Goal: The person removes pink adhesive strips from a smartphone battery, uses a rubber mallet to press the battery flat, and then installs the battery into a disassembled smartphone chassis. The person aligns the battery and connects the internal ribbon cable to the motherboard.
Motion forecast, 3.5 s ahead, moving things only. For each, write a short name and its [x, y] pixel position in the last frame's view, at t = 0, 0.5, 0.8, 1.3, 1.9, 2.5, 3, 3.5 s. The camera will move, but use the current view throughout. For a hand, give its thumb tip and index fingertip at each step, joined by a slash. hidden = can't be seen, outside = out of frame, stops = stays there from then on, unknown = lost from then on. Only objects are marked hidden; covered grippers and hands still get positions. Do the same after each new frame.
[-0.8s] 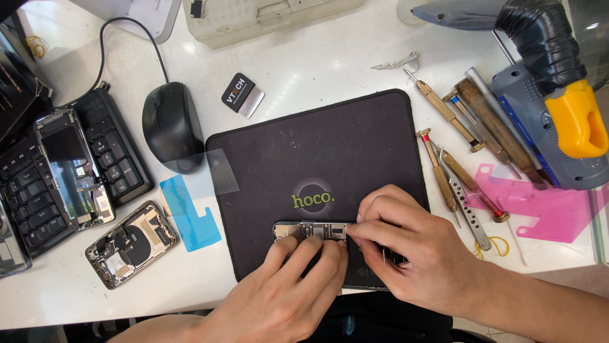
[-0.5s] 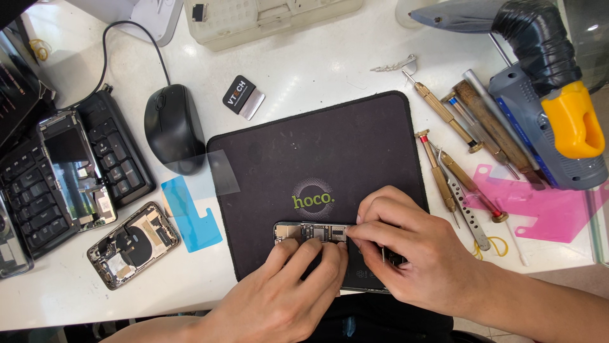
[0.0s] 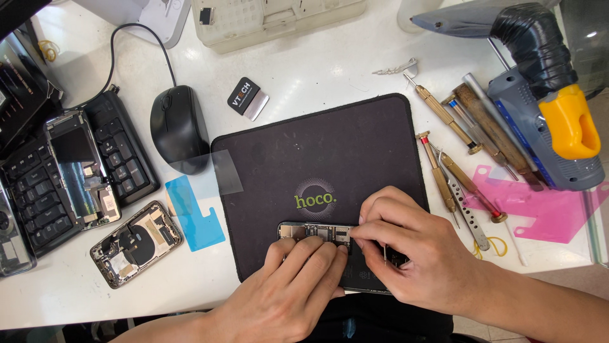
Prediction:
left hand: [341, 297]/[341, 251] [340, 292]/[335, 256] [332, 302]/[318, 269] [354, 292]/[345, 248] [346, 292]/[342, 248] [342, 290]/[338, 245] [348, 290]/[340, 242] [333, 290]/[324, 246]
right hand: [360, 243]/[355, 234] [364, 246]/[359, 235] [372, 243]/[363, 231] [373, 240]/[364, 219] [373, 245]/[362, 223] [369, 239]/[361, 221] [370, 236]/[360, 218] [424, 283]/[409, 264]

